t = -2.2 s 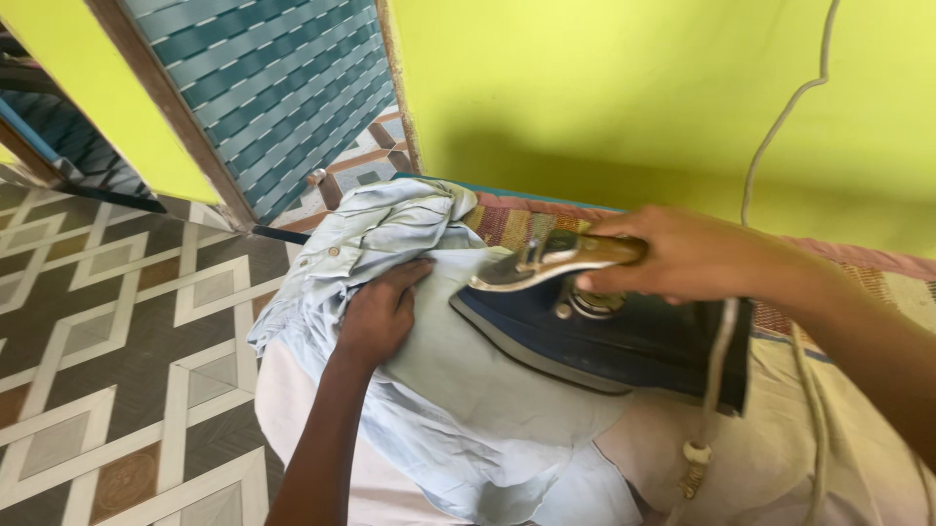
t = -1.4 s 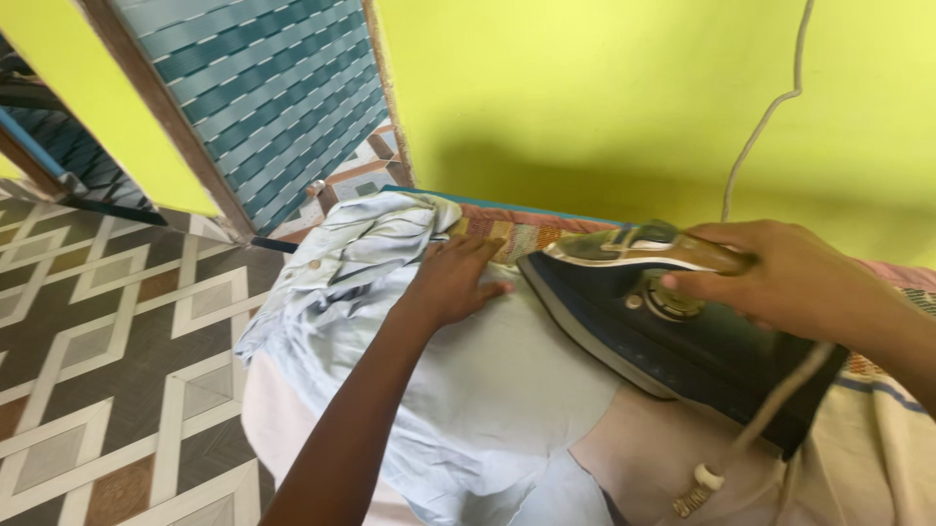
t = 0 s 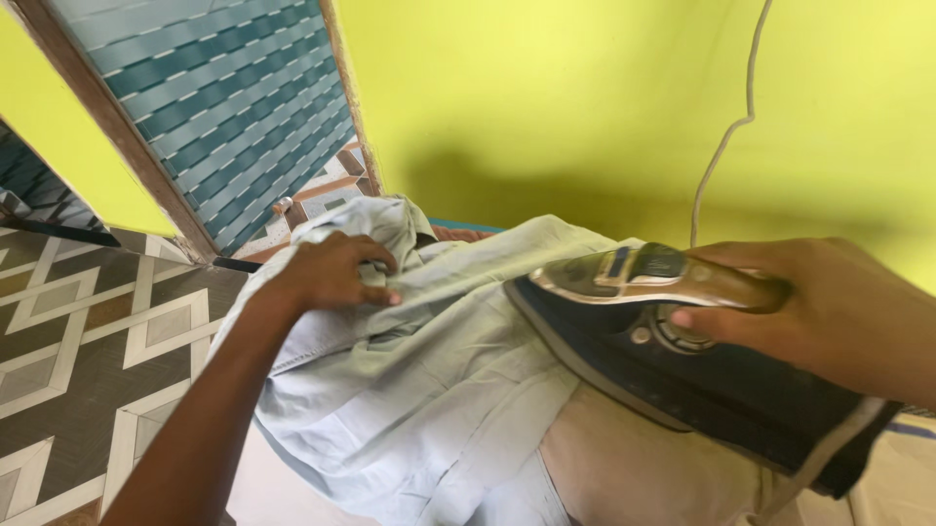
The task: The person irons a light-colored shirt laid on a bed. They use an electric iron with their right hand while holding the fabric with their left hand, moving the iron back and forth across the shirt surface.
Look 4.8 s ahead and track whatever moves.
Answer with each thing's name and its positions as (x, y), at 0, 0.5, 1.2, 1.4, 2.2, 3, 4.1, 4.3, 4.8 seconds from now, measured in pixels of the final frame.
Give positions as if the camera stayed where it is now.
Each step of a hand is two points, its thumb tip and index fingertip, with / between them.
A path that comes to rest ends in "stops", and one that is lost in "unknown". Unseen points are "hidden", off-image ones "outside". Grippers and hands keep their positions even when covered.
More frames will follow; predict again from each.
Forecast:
dark blue electric iron: (687, 354) (610, 390) (539, 339) (478, 302) (470, 332) (494, 361) (554, 375) (490, 346) (507, 368)
light blue shirt: (417, 351) (387, 327) (328, 366) (299, 379) stops
left hand: (399, 301)/(392, 270) (338, 189)/(354, 169) (365, 309)/(345, 260) (351, 294)/(341, 253) (301, 304)/(315, 265) (274, 312)/(289, 267) stops
right hand: (671, 325)/(691, 284) (593, 354)/(612, 321) (511, 309)/(534, 284) (451, 271)/(483, 247) (435, 302)/(462, 279) (467, 334)/(491, 315) (536, 339)/(554, 309) (462, 312)/(487, 291) (484, 337)/(509, 318)

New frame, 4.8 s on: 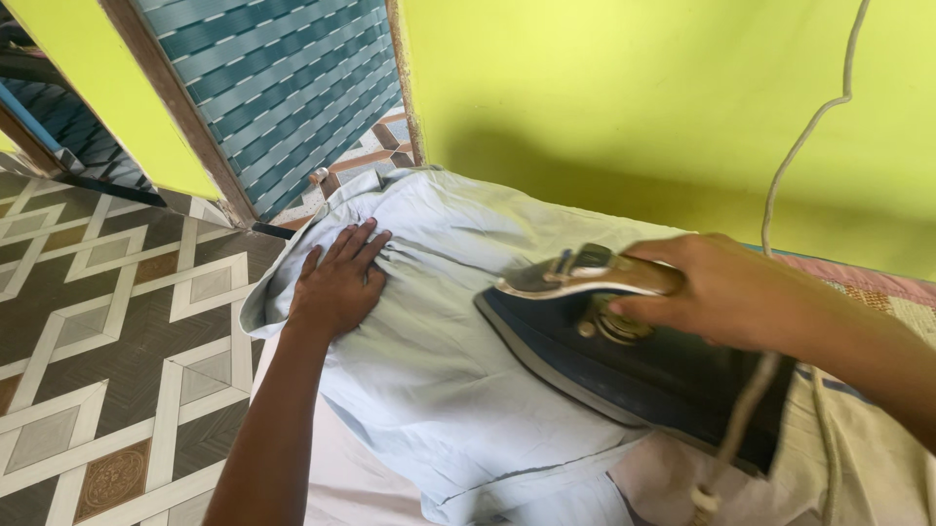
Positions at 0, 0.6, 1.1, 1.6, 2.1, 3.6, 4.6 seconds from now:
dark blue electric iron: (632, 345) (541, 313) (628, 356) (570, 329) (591, 334) (599, 340) (658, 368)
left hand: (373, 273)/(386, 232) (374, 272)/(385, 230) (373, 275)/(384, 234) (373, 270)/(383, 229) (389, 291)/(391, 255) (369, 281)/(376, 244) (370, 282)/(379, 245)
right hand: (613, 311)/(629, 296) (519, 279)/(542, 263) (607, 321)/(619, 296) (544, 290)/(567, 273) (567, 299)/(582, 277) (580, 303)/(599, 283) (642, 332)/(657, 309)

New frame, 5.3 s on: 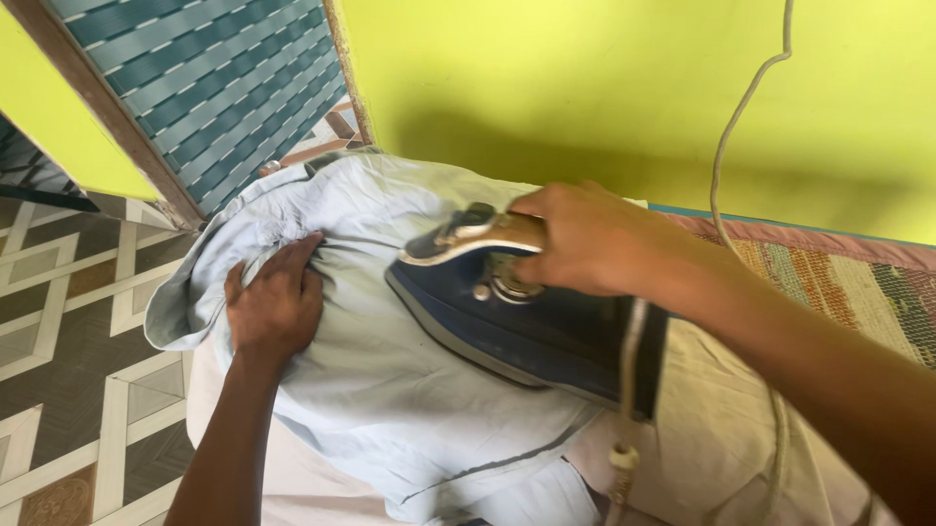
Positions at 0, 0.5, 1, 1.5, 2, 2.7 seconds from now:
dark blue electric iron: (526, 307) (508, 295) (453, 276) (497, 297) (466, 278) (484, 285)
right hand: (520, 277)/(517, 248) (506, 265)/(508, 238) (440, 248)/(442, 212) (490, 268)/(497, 239) (447, 245)/(461, 216) (476, 255)/(478, 229)

